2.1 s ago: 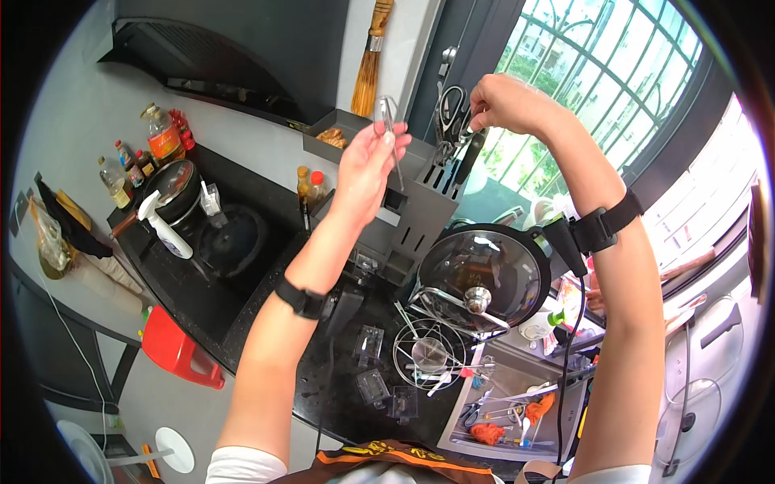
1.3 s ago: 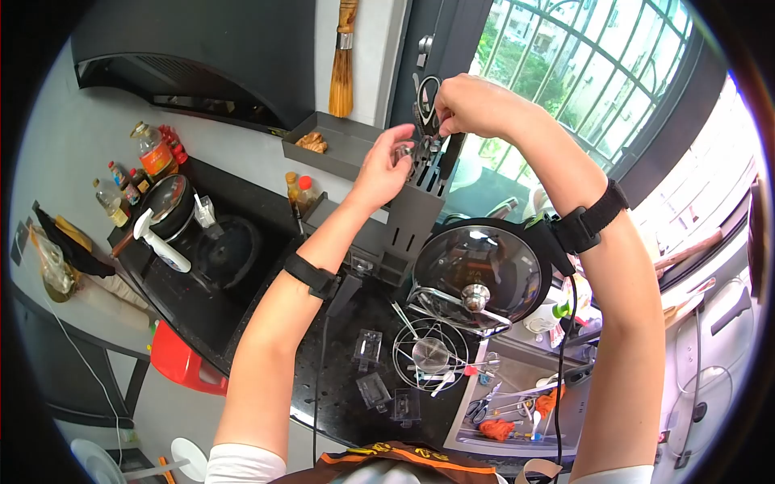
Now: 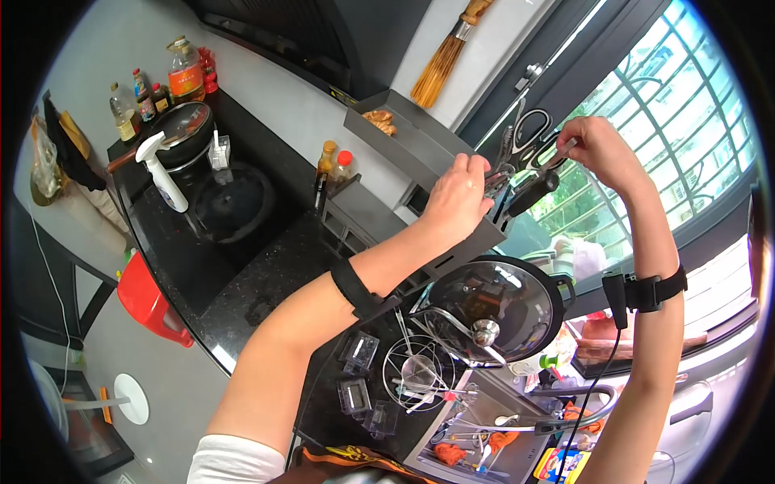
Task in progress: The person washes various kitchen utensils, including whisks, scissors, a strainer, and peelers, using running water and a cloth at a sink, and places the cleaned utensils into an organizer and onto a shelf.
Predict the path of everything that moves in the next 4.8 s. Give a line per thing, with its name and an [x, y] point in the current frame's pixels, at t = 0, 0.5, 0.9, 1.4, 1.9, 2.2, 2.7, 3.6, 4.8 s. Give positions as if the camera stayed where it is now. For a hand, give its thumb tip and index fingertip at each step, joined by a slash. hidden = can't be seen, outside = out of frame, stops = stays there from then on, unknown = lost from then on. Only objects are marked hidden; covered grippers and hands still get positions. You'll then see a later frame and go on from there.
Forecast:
slim metal peeler: [545, 167] [587, 140] [529, 217] hidden hidden hidden hidden hidden hidden
small mesh strainer: [418, 373] [418, 373] [418, 373] [418, 373] [418, 373] [418, 373] [418, 373] [418, 373] [440, 381]
round wire steamer rack: [419, 374] [419, 374] [419, 374] [419, 374] [419, 374] [419, 374] [419, 374] [419, 374] [447, 390]
left hand: [487, 199]/[481, 167] [493, 192]/[485, 159] [520, 187]/[539, 201] [527, 98]/[525, 82] unknown
right hand: [568, 145]/[566, 141] [616, 132]/[611, 120] [551, 279]/[558, 261] [549, 405]/[562, 392] [535, 442]/[543, 428] [537, 455]/[544, 443] [466, 452]/[465, 448] [496, 419]/[490, 415] [496, 414]/[491, 412]

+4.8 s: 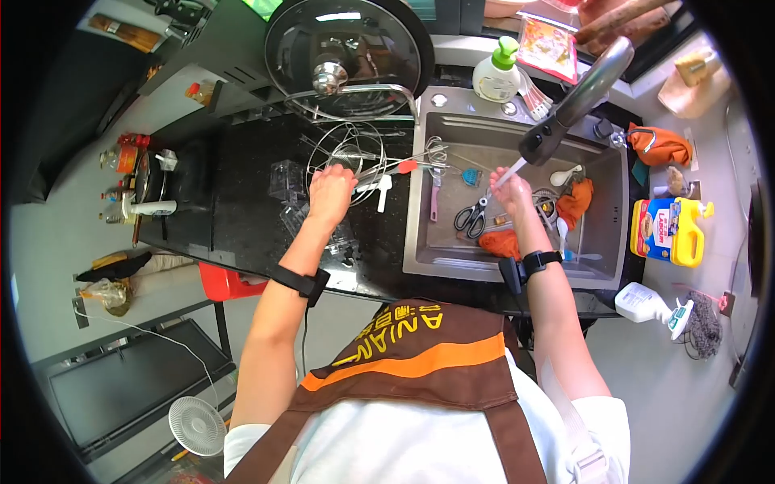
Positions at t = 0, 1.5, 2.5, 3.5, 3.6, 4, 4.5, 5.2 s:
small mesh strainer: [345, 157] [513, 164] [503, 153] [545, 222] [540, 248] [554, 246] hidden hidden
round wire steamer rack: [346, 161] [522, 220] stops
left hand: [356, 179]/[350, 178] [530, 150]/[527, 144] [471, 132]/[494, 149] [492, 187]/[491, 173] [494, 200]/[493, 179] [483, 202]/[478, 201] [427, 229]/[429, 219] [354, 238]/[365, 228]
right hand: [505, 166]/[497, 166] [550, 194]/[566, 186] [510, 180]/[500, 184] [551, 239]/[546, 230] [536, 272]/[532, 264] [546, 266]/[542, 256] unknown

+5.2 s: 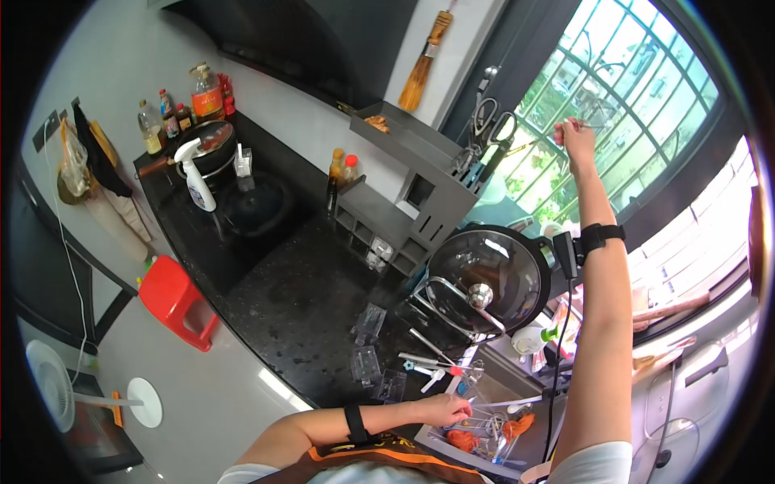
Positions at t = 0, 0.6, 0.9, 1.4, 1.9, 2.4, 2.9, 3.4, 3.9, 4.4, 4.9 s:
small mesh strainer: [590, 114] [568, 78] [563, 78] [548, 66] [535, 79] [476, 122] [476, 122] hidden hidden hidden hidden
pair of steel whisks: [441, 359] [441, 359] [441, 359] [441, 359] [441, 359] [441, 359] [441, 359] [441, 359] [441, 359] [442, 360] [474, 368]
left hand: [464, 414]/[468, 410] [468, 242]/[471, 219] [476, 201]/[476, 175] [456, 157]/[453, 126] [467, 147]/[471, 122] [474, 143]/[460, 124] [469, 120]/[465, 127] [475, 340]/[474, 341] [466, 387]/[469, 377] [468, 374]/[473, 368] [494, 384]/[499, 382]
right hand: [565, 118]/[564, 117] [534, 93]/[533, 97] [532, 92]/[531, 96] [520, 90]/[526, 89] [507, 102]/[508, 100] [534, 119]/[534, 110] [591, 268]/[593, 241] [510, 428]/[510, 427] [443, 415]/[442, 410] [489, 365]/[480, 366] [513, 381]/[504, 381]

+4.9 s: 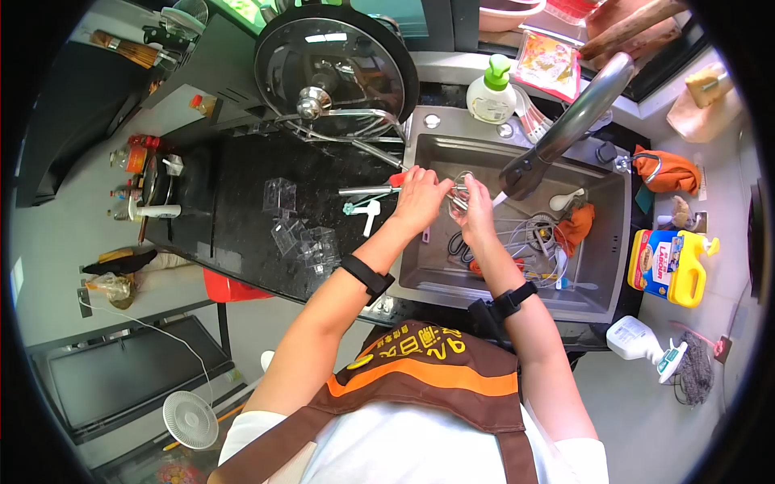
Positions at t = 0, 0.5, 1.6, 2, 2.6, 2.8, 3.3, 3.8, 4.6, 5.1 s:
pair of steel whisks: [409, 179] [480, 199] [511, 256] [499, 240] [522, 178] [490, 219] [522, 258] [521, 266] [364, 196] [357, 209]
orange cloth: [494, 267] [494, 267] [494, 267] [494, 267] [494, 267] [494, 267] [494, 267] [494, 267] [485, 268] [486, 223]
left hand: [438, 190]/[447, 183] [512, 199]/[511, 196] [521, 180]/[512, 176] [511, 183]/[509, 172] [504, 219]/[493, 232] [491, 233]/[486, 250] [482, 295]/[473, 301] [513, 308]/[513, 298] [364, 233]/[347, 224] [484, 184]/[502, 200]
right hand: [470, 173]/[466, 177] [548, 180]/[521, 178] [505, 250]/[512, 243] [493, 211]/[489, 213] [505, 181]/[500, 176] [492, 188]/[489, 205] [514, 251]/[511, 257] [509, 260]/[503, 265] [488, 270]/[491, 257] [480, 238]/[489, 212]

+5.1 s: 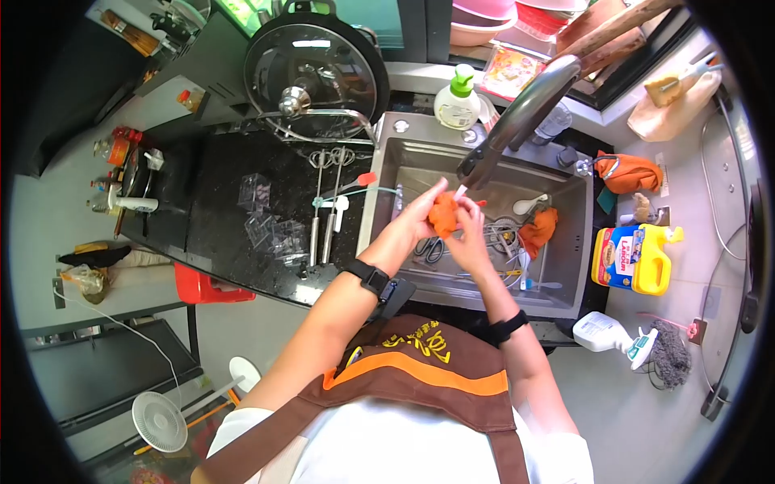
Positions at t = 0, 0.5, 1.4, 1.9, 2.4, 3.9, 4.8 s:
pair of steel whisks: [327, 206] [327, 206] [327, 206] [325, 201] [327, 194] [367, 280] [337, 164]
orange cloth: [446, 214] [469, 244] [419, 250] [420, 275] [436, 268] [392, 186] [342, 288]
left hand: [445, 179]/[462, 194] [461, 237]/[477, 240] [422, 267]/[420, 269] [352, 255]/[326, 222] [324, 240]/[302, 217] [335, 353]/[354, 331] [324, 294]/[298, 240]
right hand: [441, 229]/[449, 205] [460, 228]/[450, 216] [426, 251]/[433, 244] [453, 270]/[457, 267] [475, 242]/[459, 236] [385, 187]/[389, 124] [328, 236]/[307, 209]

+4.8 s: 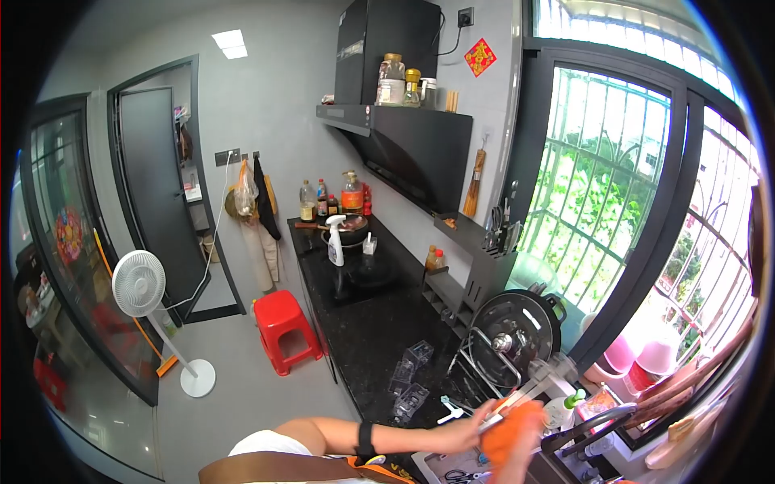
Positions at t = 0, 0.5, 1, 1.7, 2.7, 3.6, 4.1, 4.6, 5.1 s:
pair of steel whisks: [523, 393] [490, 414] [464, 369] [408, 208] [415, 99] [428, 104] [429, 102] [445, 90] [462, 104]
orange cloth: [512, 432] [479, 445] [458, 436] [395, 280] [467, 350] [468, 325] [467, 334] [458, 346] [441, 243]
left hand: [483, 433]/[492, 406] [511, 406]/[519, 412] [472, 334]/[470, 355] [412, 216]/[421, 225] [427, 96]/[425, 93] [442, 104]/[439, 99] [431, 104]/[432, 100] [444, 85]/[446, 87] [456, 94]/[460, 92]
right hand: [530, 411]/[522, 399] [474, 434]/[479, 418] [451, 433]/[458, 411] [395, 264]/[406, 256] [456, 346]/[469, 345] [463, 328]/[469, 329] [458, 334]/[467, 333] [450, 348]/[460, 347] [445, 243]/[452, 241]

